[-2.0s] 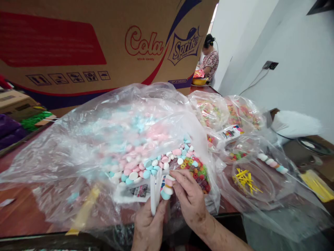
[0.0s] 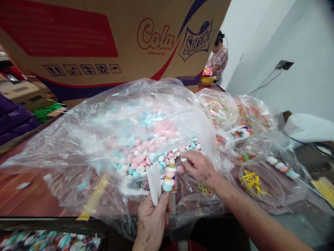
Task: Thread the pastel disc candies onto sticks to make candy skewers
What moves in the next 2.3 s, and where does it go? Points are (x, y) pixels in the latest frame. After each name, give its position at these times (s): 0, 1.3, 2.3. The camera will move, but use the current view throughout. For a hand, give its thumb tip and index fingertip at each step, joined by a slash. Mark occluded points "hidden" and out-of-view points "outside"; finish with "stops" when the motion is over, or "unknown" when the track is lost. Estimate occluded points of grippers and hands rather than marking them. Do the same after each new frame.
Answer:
bundle of white sticks: (154, 185) (163, 184) (163, 184)
pastel candy skewer: (169, 178) (177, 182) (177, 179)
right hand: (186, 162)/(180, 161) (187, 157)/(189, 154) (185, 165)/(179, 158)

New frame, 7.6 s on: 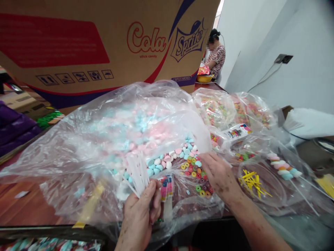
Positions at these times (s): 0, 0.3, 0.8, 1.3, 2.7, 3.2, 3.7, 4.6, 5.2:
bundle of white sticks: (139, 176) (136, 184) (137, 183) (137, 182) hidden (139, 179) stops
red gummy rings: hidden hidden hidden hidden (198, 162) (206, 164) (213, 137) hidden hidden
right hand: (203, 161)/(196, 158) (201, 160)/(195, 158) (200, 156)/(195, 157) (195, 169)/(191, 170) (199, 162)/(198, 163) (208, 161)/(204, 161) (218, 136)/(213, 137) (213, 165)/(210, 168) (215, 194)/(211, 197)

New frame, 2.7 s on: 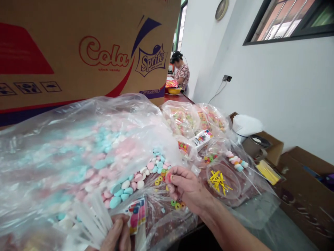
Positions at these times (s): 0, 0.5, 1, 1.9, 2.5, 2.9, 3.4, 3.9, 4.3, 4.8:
large clear bag of pastel candies: (83, 160) (83, 160) (83, 160) (83, 160) (83, 160) (85, 168) (83, 172) (81, 174) (81, 174) (89, 170)
red gummy rings: (170, 178) (177, 178) (183, 148) hidden hidden hidden hidden hidden hidden hidden
right hand: (170, 178)/(170, 179) (178, 175)/(175, 176) (188, 146)/(184, 148) (183, 177)/(181, 181) (190, 207)/(187, 211) (190, 198)/(189, 202) (193, 202)/(193, 208) (180, 195)/(174, 198) (168, 198)/(166, 202) (140, 152)/(139, 153)

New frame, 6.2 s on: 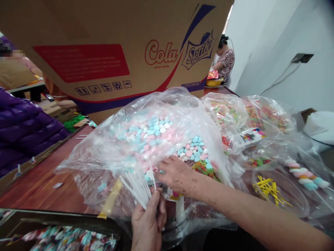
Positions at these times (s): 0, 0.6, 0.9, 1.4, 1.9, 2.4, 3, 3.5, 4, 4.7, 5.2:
bundle of white sticks: (138, 188) (147, 185) (148, 182) (148, 185) (151, 187) (152, 186) (152, 186) (171, 186) (176, 189) stops
pastel candy skewer: (154, 183) (159, 178) (160, 177) (160, 180) (163, 180) (164, 181) (164, 181) (179, 183) (184, 185) stops
pink and blue disc candies: hidden hidden hidden hidden hidden (188, 177) (189, 177) (191, 169) (193, 168) (190, 170) (189, 171)
left hand: (160, 189)/(161, 192) (165, 188)/(165, 192) (166, 187)/(166, 191) (166, 187)/(167, 192) (167, 189)/(168, 194) (167, 190)/(168, 193) (167, 190)/(169, 194) (177, 195)/(174, 217) (180, 199)/(179, 220) (181, 197)/(181, 215) (186, 199)/(185, 210)
right hand: (160, 178)/(158, 176) (186, 158)/(180, 157) (191, 163)/(185, 161) (186, 199)/(183, 199) (192, 172)/(185, 170) (196, 170)/(187, 165) (192, 177)/(190, 180) (192, 171)/(191, 171) (194, 168)/(194, 166) (190, 170)/(187, 168) (194, 177)/(185, 169)

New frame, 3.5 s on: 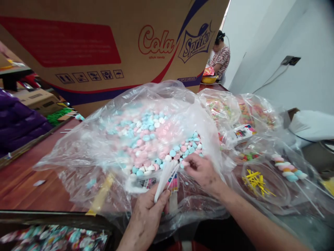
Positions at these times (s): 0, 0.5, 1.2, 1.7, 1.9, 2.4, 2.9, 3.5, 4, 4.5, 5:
bundle of white sticks: (164, 181) (169, 183) (169, 184) (169, 186) (168, 186) (165, 179) (164, 181) (171, 185) (177, 184) (177, 182) (170, 181)
pastel candy skewer: (173, 178) (178, 180) (177, 180) (178, 182) (178, 184) (174, 180) (174, 181) (179, 184) (183, 184) (183, 183) (177, 182)
pink and blue disc candies: (185, 164) (187, 163) (184, 165) (183, 165) (181, 172) (174, 180) (174, 181) (179, 184) (183, 184) (184, 184) (177, 183)
green gummy ring: hidden hidden hidden hidden hidden hidden hidden (192, 168) (191, 164) (189, 168) (179, 176)
left hand: (170, 189)/(167, 211) (173, 193)/(172, 214) (175, 192)/(173, 209) (180, 193)/(178, 204) (179, 193)/(177, 203) (176, 186)/(173, 200) (174, 188)/(171, 207) (177, 192)/(175, 211) (180, 190)/(179, 209) (181, 190)/(181, 204) (178, 188)/(177, 201)
right hand: (186, 166)/(184, 166) (188, 163)/(188, 161) (184, 165)/(181, 163) (188, 171)/(179, 164) (185, 178)/(176, 171) (198, 163)/(195, 165) (195, 172)/(194, 177) (195, 173)/(191, 172) (192, 165)/(191, 162) (194, 169)/(189, 168) (188, 178)/(178, 172)

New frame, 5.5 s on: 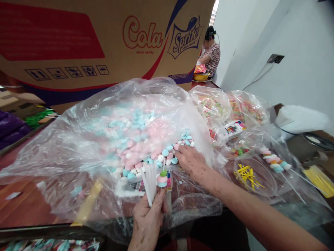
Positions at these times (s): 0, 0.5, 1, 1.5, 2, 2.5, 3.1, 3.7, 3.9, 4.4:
bundle of white sticks: (150, 185) (150, 185) (151, 185) (151, 185) (155, 183) (166, 180) (166, 180) (164, 182) (163, 181) (155, 184)
pastel candy skewer: (162, 181) (162, 180) (163, 180) (163, 181) (166, 179) (173, 181) (173, 179) (171, 179) (169, 182) (166, 179)
pink and blue disc candies: (162, 182) (162, 182) (163, 182) (163, 181) (166, 181) (172, 183) (172, 182) (170, 182) (168, 185) (165, 185)
green gummy ring: (163, 174) (163, 173) (164, 173) (164, 173) (167, 173) (175, 175) (175, 174) (172, 174) (169, 178) (165, 177)
blue disc candies: hidden hidden (182, 167) (177, 172) (179, 165) (182, 157) (179, 159) (174, 169) (172, 170) (166, 172)
left hand: (166, 187)/(165, 205) (165, 188)/(165, 209) (165, 188)/(164, 207) (166, 189)/(165, 207) (168, 188)/(167, 207) (171, 190)/(173, 205) (171, 189)/(171, 206) (170, 189)/(170, 202) (169, 189)/(169, 198) (167, 187)/(167, 207)
right hand: (181, 158)/(176, 157) (177, 162)/(170, 159) (185, 167)/(180, 165) (180, 172)/(178, 174) (180, 175)/(174, 174) (183, 157)/(181, 153) (182, 161)/(174, 153) (180, 172)/(170, 161) (175, 182)/(164, 169) (189, 159)/(185, 161)

